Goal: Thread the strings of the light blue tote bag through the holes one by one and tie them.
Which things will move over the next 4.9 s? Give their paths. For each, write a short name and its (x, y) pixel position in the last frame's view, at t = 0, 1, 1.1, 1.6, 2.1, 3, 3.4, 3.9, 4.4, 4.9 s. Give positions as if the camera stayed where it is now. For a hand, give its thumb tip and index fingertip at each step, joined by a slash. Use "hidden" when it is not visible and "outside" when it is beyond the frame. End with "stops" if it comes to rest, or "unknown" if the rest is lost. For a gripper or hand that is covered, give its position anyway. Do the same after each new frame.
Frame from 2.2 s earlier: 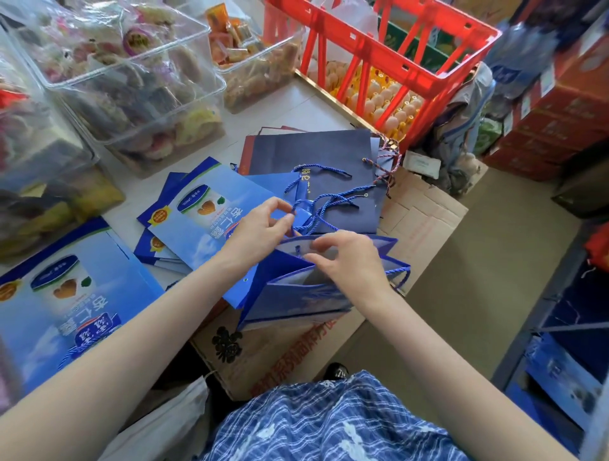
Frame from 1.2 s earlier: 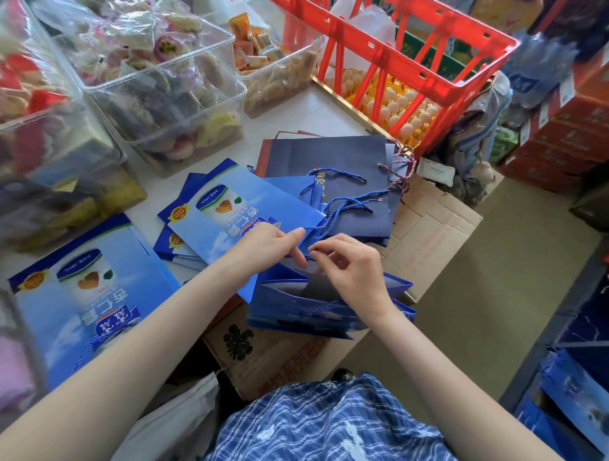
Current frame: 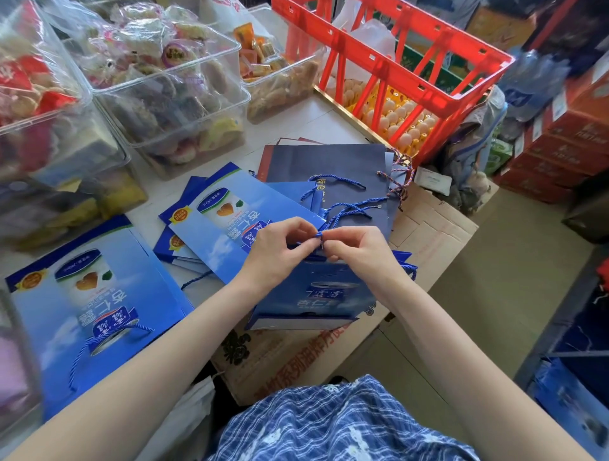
light blue paper tote bag with cord handles: (319, 288) (319, 286) (316, 287) (314, 298) (320, 294) (315, 279) (321, 288) (333, 286) (376, 293) (401, 285)
left hand: (317, 240)/(318, 238) (317, 235)/(316, 233) (319, 241)/(318, 240) (316, 251)/(319, 252) (322, 249)/(318, 263) (290, 215)/(294, 217) (304, 231)/(296, 244) (321, 254)/(302, 270) (364, 255)/(356, 264) (392, 235)/(384, 240)
right hand: (323, 244)/(314, 237) (324, 241)/(320, 236) (326, 242)/(320, 237) (317, 255)/(315, 233) (308, 246)/(316, 222) (327, 259)/(333, 227) (298, 310)/(309, 241) (330, 302)/(349, 314) (371, 326)/(372, 332) (389, 252)/(391, 253)

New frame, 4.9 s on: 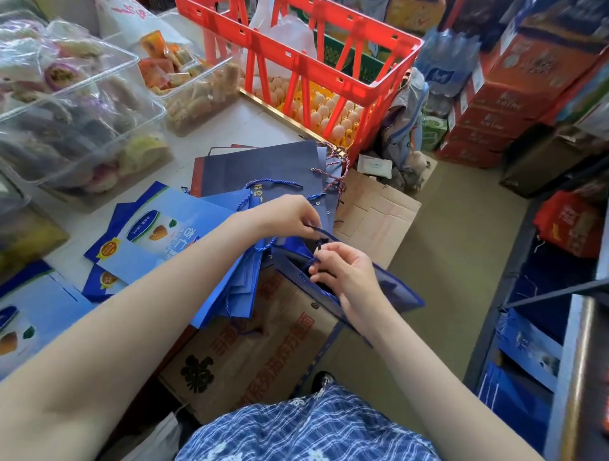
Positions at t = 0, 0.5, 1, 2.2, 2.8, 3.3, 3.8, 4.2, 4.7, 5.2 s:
light blue paper tote bag with cord handles: (333, 283) (309, 302) (306, 308) (291, 313) (293, 315) (296, 312) (303, 310) (302, 312) (297, 321) (285, 314)
left hand: (320, 234)/(314, 240) (289, 264)/(293, 268) (268, 248)/(270, 251) (263, 251)/(263, 250) (271, 264)/(273, 266) (252, 256)/(254, 255) (273, 265)/(266, 268) (244, 260)/(236, 265) (283, 302)/(271, 282) (267, 289)/(280, 268)
right hand: (316, 253)/(315, 254) (295, 242)/(296, 242) (291, 252)/(290, 252) (279, 254)/(268, 252) (278, 258)/(268, 254) (272, 261)/(266, 243) (284, 258)/(278, 230) (279, 273)/(275, 244) (269, 290)/(272, 274) (287, 302)/(287, 301)

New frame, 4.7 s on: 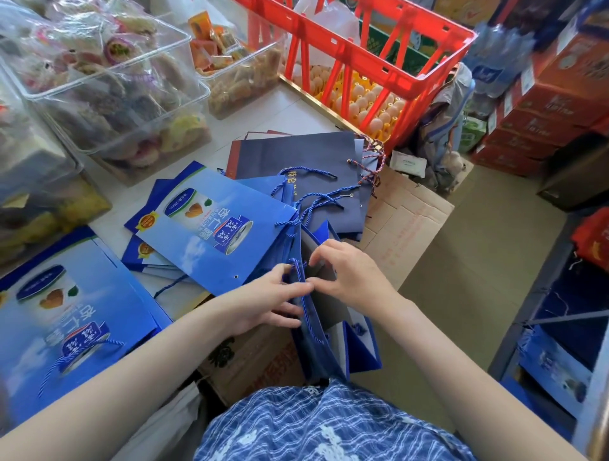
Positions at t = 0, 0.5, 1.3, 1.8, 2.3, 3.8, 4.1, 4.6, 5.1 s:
light blue paper tote bag with cord handles: (328, 309) (318, 300) (287, 290) (312, 317) (320, 318) (431, 443) (361, 437) (162, 241) (101, 312)
left hand: (317, 289)/(304, 268) (301, 274)/(315, 255) (273, 254)/(282, 243) (309, 266)/(312, 250) (309, 259)/(267, 268) (423, 400)/(397, 350) (374, 376)/(355, 347) outside (68, 420)/(33, 416)
right hand: (303, 275)/(307, 260) (321, 288)/(321, 288) (350, 238)/(355, 219) (321, 260)/(319, 259) (315, 272)/(348, 285) (476, 331)/(489, 383) (398, 400)/(382, 349) (221, 239)/(273, 218) (163, 347)/(185, 291)

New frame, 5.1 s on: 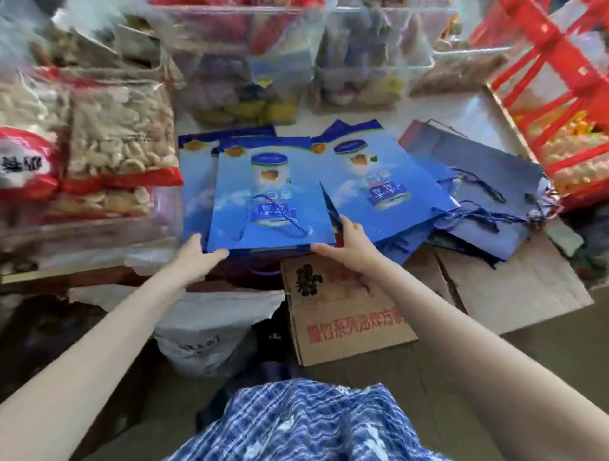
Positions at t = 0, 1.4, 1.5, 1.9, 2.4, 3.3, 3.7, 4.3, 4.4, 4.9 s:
light blue paper tote bag with cord handles: (271, 195) (233, 189) (240, 186) stops
light blue paper tote bag with cord handles: (376, 181) (376, 181) (376, 181) (376, 181) (389, 177) (379, 193) (370, 199) (451, 203) (436, 229) (421, 271)
left hand: (224, 253)/(200, 237) (208, 243)/(204, 219) (230, 237)/(229, 213) (343, 242)/(339, 224) (366, 216)/(359, 198) (368, 235)/(370, 248) (355, 188)/(358, 192) (539, 121)/(495, 134) (483, 145)/(464, 143) (445, 209)/(442, 209)
right hand: (311, 247)/(337, 217) (286, 222)/(310, 199) (313, 215)/(332, 195) (430, 213)/(445, 194) (455, 219)/(463, 232) (421, 238)/(429, 255) (479, 221)/(487, 230) (597, 71)/outside (567, 100)/(581, 93) (550, 190)/(543, 186)

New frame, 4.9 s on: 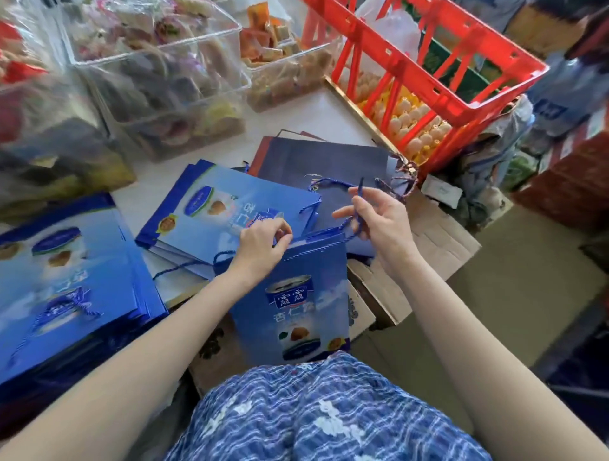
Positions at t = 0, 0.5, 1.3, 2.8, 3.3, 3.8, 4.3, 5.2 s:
light blue paper tote bag with cord handles: (293, 302) (356, 325) (314, 305) (295, 282) (294, 280) (291, 284) (283, 297) (294, 283)
left hand: (287, 236)/(286, 236) (333, 285)/(329, 281) (306, 241)/(319, 244) (290, 214)/(289, 211) (292, 216)/(291, 211) (302, 237)/(303, 238) (304, 243)/(309, 244) (270, 257)/(257, 263)
right hand: (356, 197)/(350, 194) (351, 229)/(353, 235) (366, 231)/(367, 231) (322, 230)/(321, 224) (315, 227)/(314, 223) (315, 239)/(311, 225) (312, 255)/(311, 245) (325, 246)/(328, 244)

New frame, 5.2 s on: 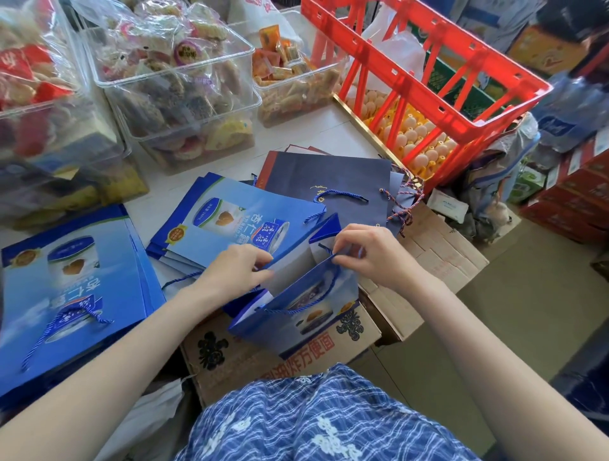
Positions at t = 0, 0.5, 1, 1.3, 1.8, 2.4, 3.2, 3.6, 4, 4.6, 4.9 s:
light blue paper tote bag with cord handles: (300, 295) (308, 312) (309, 324) (314, 323) (363, 367) (339, 299) (317, 307) (300, 293) (311, 289) (312, 281) (312, 299)
left hand: (276, 269)/(264, 275) (294, 274)/(284, 264) (279, 299)/(288, 291) (285, 299)/(296, 292) (354, 300)/(369, 299) (354, 307)/(343, 266) (288, 260)/(287, 255) (285, 250)/(280, 241) (280, 232)/(280, 240) (291, 237)/(288, 244) (296, 239)/(294, 247)
right hand: (331, 259)/(334, 257) (333, 281)/(327, 278) (313, 294)/(302, 266) (321, 302)/(327, 302) (395, 341)/(418, 352) (360, 270)/(371, 273) (370, 166)/(361, 162) (309, 260)/(315, 263) (295, 246)/(300, 251) (305, 250)/(309, 255) (303, 248)/(313, 240)

